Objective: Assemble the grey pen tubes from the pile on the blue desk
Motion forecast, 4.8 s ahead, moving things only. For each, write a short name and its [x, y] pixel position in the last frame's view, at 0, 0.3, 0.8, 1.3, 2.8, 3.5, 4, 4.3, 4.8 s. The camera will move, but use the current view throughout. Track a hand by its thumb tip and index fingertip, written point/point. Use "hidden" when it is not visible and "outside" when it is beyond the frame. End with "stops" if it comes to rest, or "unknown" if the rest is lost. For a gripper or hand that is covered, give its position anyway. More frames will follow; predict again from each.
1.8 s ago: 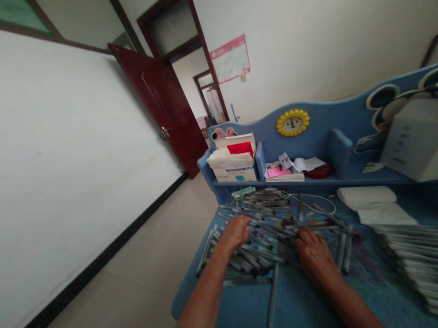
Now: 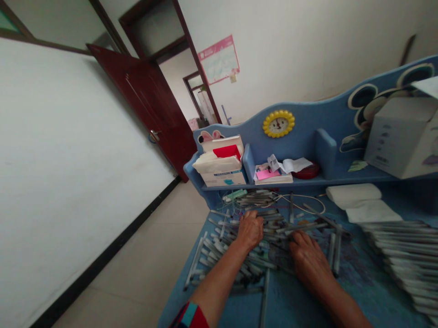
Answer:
grey pen tube: hidden hidden hidden hidden [245, 233] [261, 252] [263, 252] [263, 254] [265, 242]
left hand: [262, 225]/[262, 227] [260, 219]/[262, 221] [264, 213]/[261, 207] [264, 213]/[264, 211] [249, 231]/[244, 226] [256, 247]/[251, 245] [255, 244]/[252, 242] [258, 249]/[255, 247] [254, 250]/[251, 231]
right hand: [300, 251]/[291, 253] [300, 250]/[291, 252] [298, 250]/[290, 252] [292, 247]/[288, 252] [282, 259]/[283, 266] [274, 274]/[273, 251] [264, 273]/[262, 252] [262, 266]/[257, 255] [260, 245]/[261, 246]

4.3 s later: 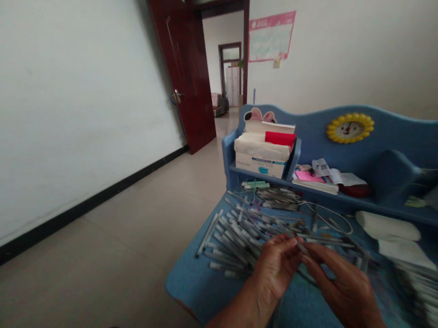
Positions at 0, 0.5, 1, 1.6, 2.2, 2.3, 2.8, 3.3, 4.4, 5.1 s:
grey pen tube: [306, 251] [316, 240] [287, 203] hidden hidden hidden hidden hidden hidden hidden
small translucent pen cap: hidden hidden [265, 202] [250, 197] [245, 191] [245, 191] [247, 191] [248, 190] [243, 190] [239, 190]
left hand: [297, 243]/[293, 239] [296, 243]/[291, 223] [268, 210]/[270, 207] [252, 201]/[252, 199] [249, 198]/[250, 197] [249, 198]/[250, 197] [251, 198]/[253, 199] [251, 197]/[253, 200] [246, 196]/[249, 198] [242, 195]/[246, 199]
right hand: [305, 261]/[300, 249] [310, 240]/[306, 242] [289, 206]/[286, 203] [282, 216]/[276, 208] [291, 225]/[278, 219] [288, 223]/[278, 216] [270, 211]/[274, 205] [270, 220]/[270, 210] [286, 217]/[283, 212] [270, 235]/[268, 234]

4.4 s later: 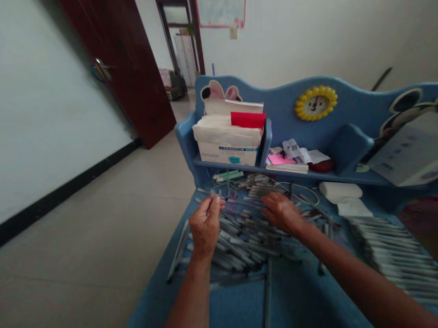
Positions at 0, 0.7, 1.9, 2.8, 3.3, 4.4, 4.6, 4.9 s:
small translucent pen cap: [213, 194] [208, 196] [193, 197] [200, 196] [202, 195] hidden hidden hidden
left hand: [218, 201]/[222, 202] [213, 202]/[219, 204] [198, 203]/[206, 207] [205, 201]/[212, 206] [207, 201]/[213, 205] [265, 230]/[265, 224] [275, 239]/[275, 239] [282, 246]/[281, 253]
right hand: [264, 210]/[260, 205] [251, 234]/[249, 232] [244, 238]/[240, 234] [265, 260]/[260, 255] [281, 272]/[274, 263] [291, 240]/[287, 235] [299, 231]/[293, 226] [292, 232]/[289, 227]

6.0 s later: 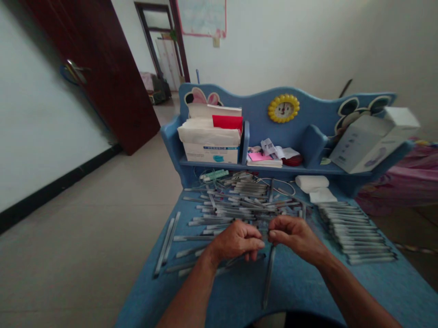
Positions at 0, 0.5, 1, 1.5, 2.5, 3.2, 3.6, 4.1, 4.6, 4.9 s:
grey pen tube with dark tip: [266, 238] [275, 250] [277, 253] [279, 259] [279, 260] [278, 261] [286, 259] [308, 251] [328, 251] [322, 236]
left hand: [266, 246]/[260, 253] [272, 261]/[265, 266] [274, 268]/[273, 269] [277, 274]/[277, 273] [277, 276]/[277, 271] [278, 277]/[277, 273] [281, 271]/[277, 272] [303, 254]/[299, 260] [329, 255]/[320, 257] [334, 253]/[329, 248]
right hand: [270, 234]/[269, 234] [279, 251]/[280, 259] [279, 250]/[287, 267] [282, 263]/[288, 273] [283, 259]/[291, 273] [283, 262]/[288, 270] [292, 258]/[299, 272] [311, 245]/[315, 266] [337, 252]/[336, 271] [337, 254]/[333, 266]

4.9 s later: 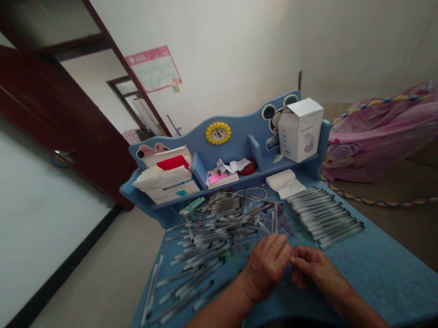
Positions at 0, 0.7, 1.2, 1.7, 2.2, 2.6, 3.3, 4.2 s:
grey pen tube with dark tip: [276, 241] [287, 236] [269, 242] [265, 246] [250, 253] [230, 256] [227, 248] [222, 242]
left hand: [284, 256]/[286, 250] [261, 218]/[262, 218] [251, 217]/[250, 214] [252, 227]/[252, 225] [243, 232]/[245, 233] [236, 234]/[238, 236] [231, 227]/[236, 235] [224, 226]/[230, 237]
right hand: [288, 255]/[294, 268] [294, 254]/[297, 264] [286, 264]/[289, 273] [283, 266]/[287, 275] [271, 265]/[272, 268] [255, 267]/[262, 279] [249, 262]/[255, 267] [240, 256]/[243, 262]

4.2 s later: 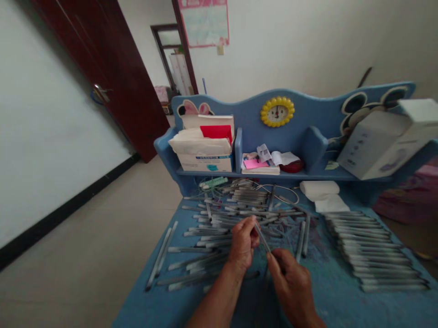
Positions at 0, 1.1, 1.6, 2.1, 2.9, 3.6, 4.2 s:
grey pen tube with dark tip: [264, 241] [351, 215] [344, 215] hidden hidden hidden hidden
left hand: [255, 218]/[256, 231] [253, 217]/[254, 224] [236, 210]/[238, 216] [229, 208]/[231, 214] [214, 207]/[217, 212] [216, 207]/[219, 213] [229, 209]/[231, 216]
right hand: [269, 258]/[267, 263] [366, 224]/[357, 222] unknown

